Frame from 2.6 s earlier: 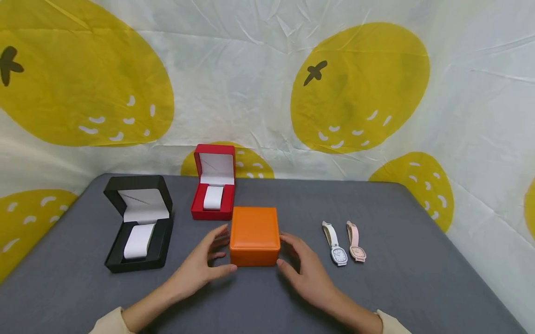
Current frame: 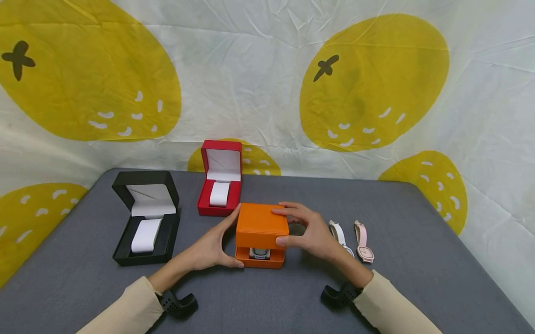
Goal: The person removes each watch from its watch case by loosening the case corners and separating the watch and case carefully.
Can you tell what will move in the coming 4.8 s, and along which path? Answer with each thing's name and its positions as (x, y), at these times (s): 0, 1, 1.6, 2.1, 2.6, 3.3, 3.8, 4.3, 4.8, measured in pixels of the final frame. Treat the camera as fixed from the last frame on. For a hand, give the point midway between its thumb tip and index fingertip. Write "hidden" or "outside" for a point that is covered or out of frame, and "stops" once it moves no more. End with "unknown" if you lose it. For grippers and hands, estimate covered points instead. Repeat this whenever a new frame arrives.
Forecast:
orange watch box: (262, 237) (261, 235) (261, 235) (260, 235) (260, 230) (261, 226) stops
right hand: (280, 225) (282, 203) (289, 202) (287, 212) (289, 198) (289, 184) (288, 181) (293, 196) (293, 219)

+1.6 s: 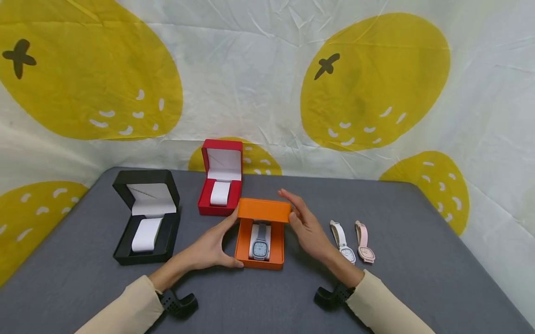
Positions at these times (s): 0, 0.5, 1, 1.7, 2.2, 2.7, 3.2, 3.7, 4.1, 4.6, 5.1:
orange watch box: (262, 235) (261, 235) (261, 230) (262, 226) stops
left hand: (247, 234) (247, 235) (248, 235) (247, 234) (248, 235) (248, 235) (247, 235) (254, 239) (260, 241) stops
right hand: (290, 202) (288, 212) (290, 198) (290, 184) (290, 181) (294, 195) (294, 219) (287, 258) stops

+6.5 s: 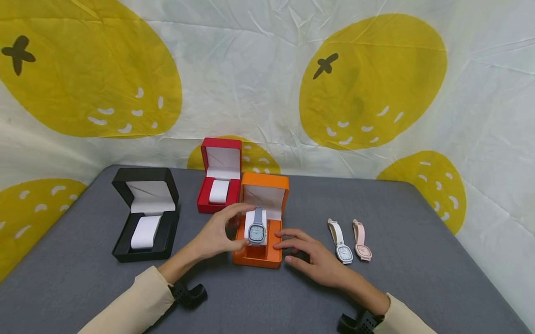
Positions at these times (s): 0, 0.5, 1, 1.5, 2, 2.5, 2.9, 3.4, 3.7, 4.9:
blue-gray watch: (257, 230) (258, 229) (259, 221) (269, 229) (280, 231) (292, 235) (296, 237) (298, 240) (299, 239) (303, 243)
white watch cushion: (256, 227) (257, 226) (259, 220) (269, 228) (278, 229) (289, 233) (292, 234) (293, 238) stops
left hand: (257, 226) (257, 224) (258, 220) (269, 227) (278, 228) (288, 231) (292, 232) (294, 235) (295, 237) (298, 240)
right hand: (285, 255) (285, 255) (285, 255) (287, 255) (291, 244) (300, 233) (300, 236) stops

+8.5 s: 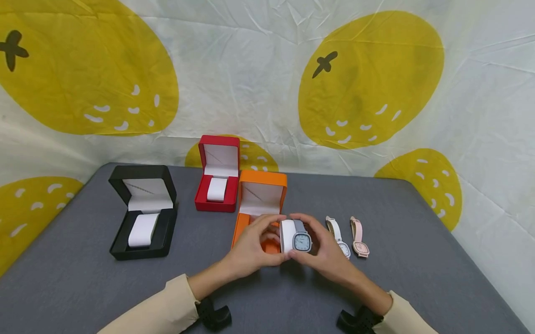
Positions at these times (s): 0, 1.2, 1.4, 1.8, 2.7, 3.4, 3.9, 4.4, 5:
blue-gray watch: (302, 238) (299, 236) (300, 237) (301, 239) (303, 241) (313, 227) (314, 231) (310, 236) (304, 247)
white watch cushion: (289, 237) (288, 237) (288, 236) (287, 237) (288, 237) (281, 224) (274, 221) (269, 221) (269, 219)
left hand: (294, 238) (293, 238) (294, 239) (292, 239) (290, 238) (280, 224) (273, 220) (269, 219) (268, 217)
right hand: (295, 235) (295, 237) (295, 237) (295, 237) (296, 237) (310, 224) (308, 228) (304, 234) (297, 240)

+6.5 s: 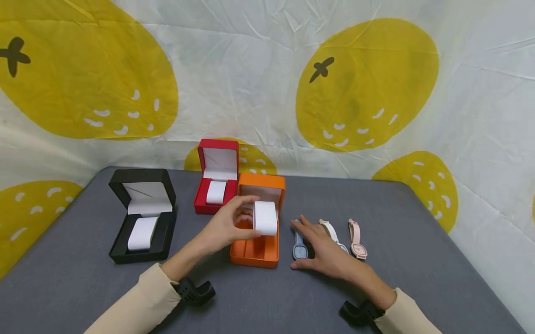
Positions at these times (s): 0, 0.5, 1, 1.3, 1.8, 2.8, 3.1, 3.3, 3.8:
white watch cushion: (265, 218) (261, 216) (253, 220) (252, 223) (255, 227) (254, 231) stops
left hand: (264, 216) (260, 215) (253, 219) (252, 221) (254, 226) (254, 230) stops
right hand: (297, 243) (304, 231) (286, 239) (278, 243) (274, 250) (277, 246) stops

